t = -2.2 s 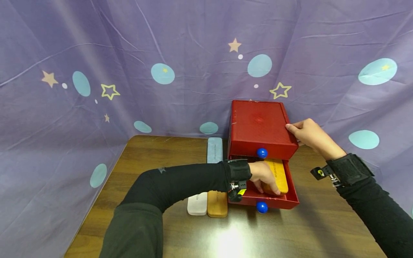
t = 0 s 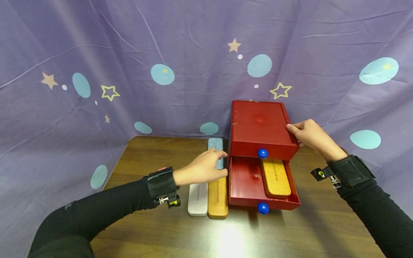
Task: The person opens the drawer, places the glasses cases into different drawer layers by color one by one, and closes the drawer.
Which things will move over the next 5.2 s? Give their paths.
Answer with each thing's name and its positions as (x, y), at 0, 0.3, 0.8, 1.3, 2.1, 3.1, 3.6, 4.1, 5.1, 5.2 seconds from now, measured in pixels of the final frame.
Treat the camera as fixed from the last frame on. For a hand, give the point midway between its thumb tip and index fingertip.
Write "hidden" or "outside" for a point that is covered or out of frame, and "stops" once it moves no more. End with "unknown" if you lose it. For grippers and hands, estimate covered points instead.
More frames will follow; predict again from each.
white glasses case: (198, 193) (198, 193) (198, 193) (200, 192) (198, 189) (198, 189) (197, 188) (197, 185) (196, 168) (197, 165)
left hand: (231, 164) (220, 173) (208, 181) (203, 189) (199, 190) (197, 202) (197, 202) (197, 198) (200, 179) (201, 174)

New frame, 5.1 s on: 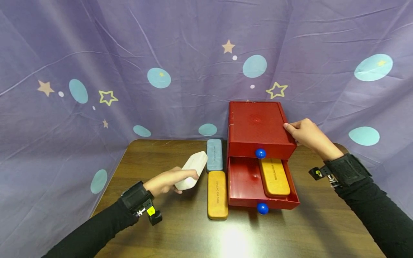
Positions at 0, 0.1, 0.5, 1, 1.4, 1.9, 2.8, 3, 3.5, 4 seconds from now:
white glasses case: (192, 170) (192, 166) (199, 153) (219, 167) (228, 176) (237, 176) (246, 174) stops
left hand: (198, 181) (199, 176) (203, 165) (215, 180) (228, 189) (238, 191) (256, 182) (258, 181) (257, 176) (259, 180)

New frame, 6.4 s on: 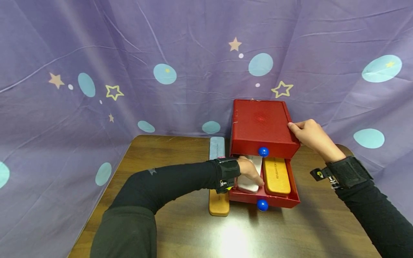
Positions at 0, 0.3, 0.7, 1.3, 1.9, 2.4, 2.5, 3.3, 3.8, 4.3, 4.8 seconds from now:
white glasses case: hidden hidden (250, 176) (248, 176) (244, 168) stops

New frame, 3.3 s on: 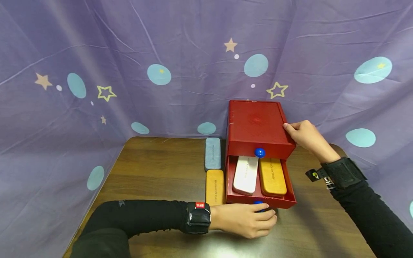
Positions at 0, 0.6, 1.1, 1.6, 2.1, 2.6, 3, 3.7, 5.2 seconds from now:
red drawer with blue knob: (259, 183) (259, 183) (259, 183) (260, 181) (259, 176) (257, 168) (258, 166) (259, 164) (262, 165)
left hand: (271, 228) (269, 219) (267, 217) (265, 215) (264, 207) (262, 191) (263, 184) (262, 175) (264, 177)

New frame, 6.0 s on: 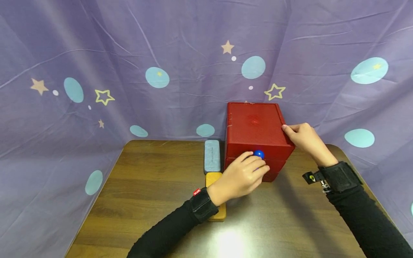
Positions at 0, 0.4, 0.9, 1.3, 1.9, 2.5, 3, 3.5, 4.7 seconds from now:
red drawer with blue knob: (268, 178) (268, 178) (268, 178) (268, 178) (268, 178) (268, 178) (249, 173) (249, 174) (252, 186)
left hand: (269, 170) (243, 130) (237, 124) stops
right hand: (288, 130) (288, 128) (294, 129) (260, 169) (250, 184) (251, 181) (250, 180) (249, 181) (253, 209)

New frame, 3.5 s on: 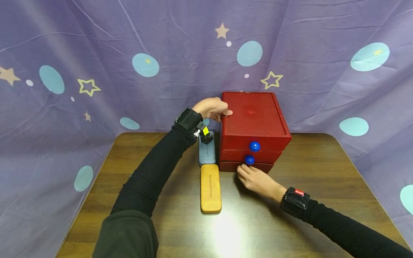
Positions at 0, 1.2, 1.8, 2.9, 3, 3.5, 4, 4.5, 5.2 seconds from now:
red drawer with blue knob: (245, 167) (248, 179) (249, 184) stops
right hand: (245, 174) (249, 202) (250, 213) (249, 216) (247, 218) (222, 217) (207, 199) (208, 192) (207, 197)

